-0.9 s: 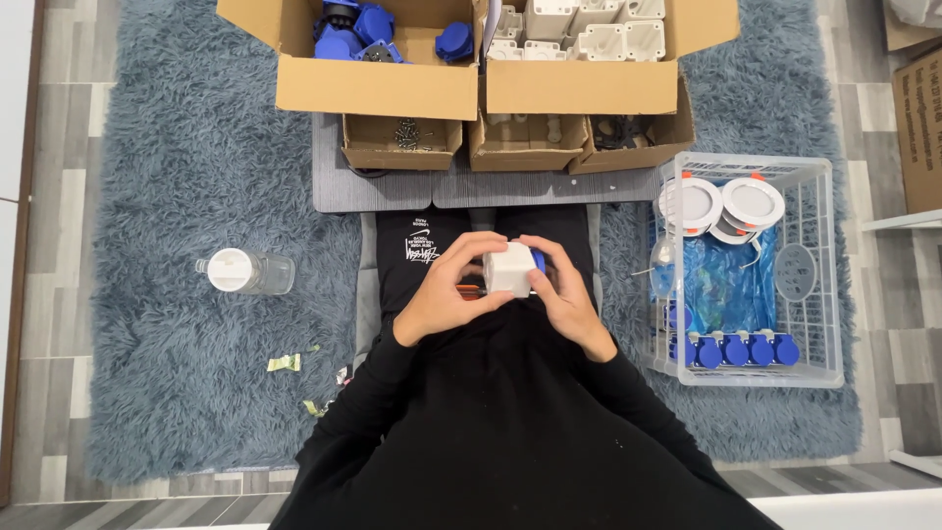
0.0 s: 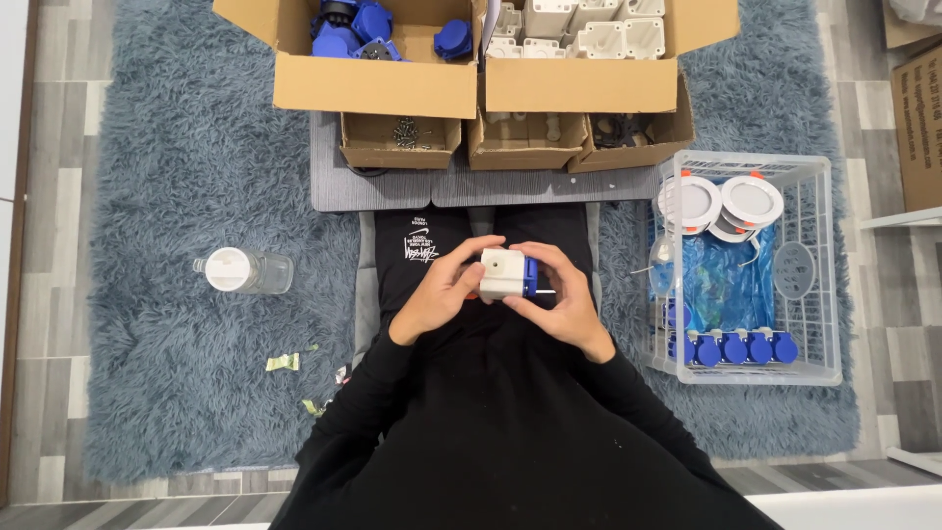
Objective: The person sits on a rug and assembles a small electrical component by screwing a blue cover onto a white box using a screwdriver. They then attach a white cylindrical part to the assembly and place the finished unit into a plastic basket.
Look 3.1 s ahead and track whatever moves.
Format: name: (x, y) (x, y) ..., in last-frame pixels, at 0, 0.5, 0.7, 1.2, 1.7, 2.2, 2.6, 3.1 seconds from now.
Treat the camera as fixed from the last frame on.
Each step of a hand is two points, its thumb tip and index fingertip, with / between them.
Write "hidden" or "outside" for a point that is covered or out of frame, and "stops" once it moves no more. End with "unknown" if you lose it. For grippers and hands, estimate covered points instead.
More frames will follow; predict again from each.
white socket box with blue cover: (508, 275) (511, 269) (509, 273) (505, 270) (504, 264) (730, 260) (688, 311) (685, 324)
left hand: (483, 266)/(499, 241) (505, 298)/(506, 250) (500, 298)/(498, 239) (499, 292)/(498, 242) (499, 292)/(500, 259) (507, 304)/(516, 275) (498, 300)/(505, 272) (494, 299)/(505, 276)
right hand: (504, 300)/(522, 247) (518, 292)/(524, 242) (509, 305)/(521, 246) (508, 298)/(521, 241) (520, 272)/(516, 233) (713, 271)/(739, 245) (680, 318)/(691, 296) (678, 328)/(681, 303)

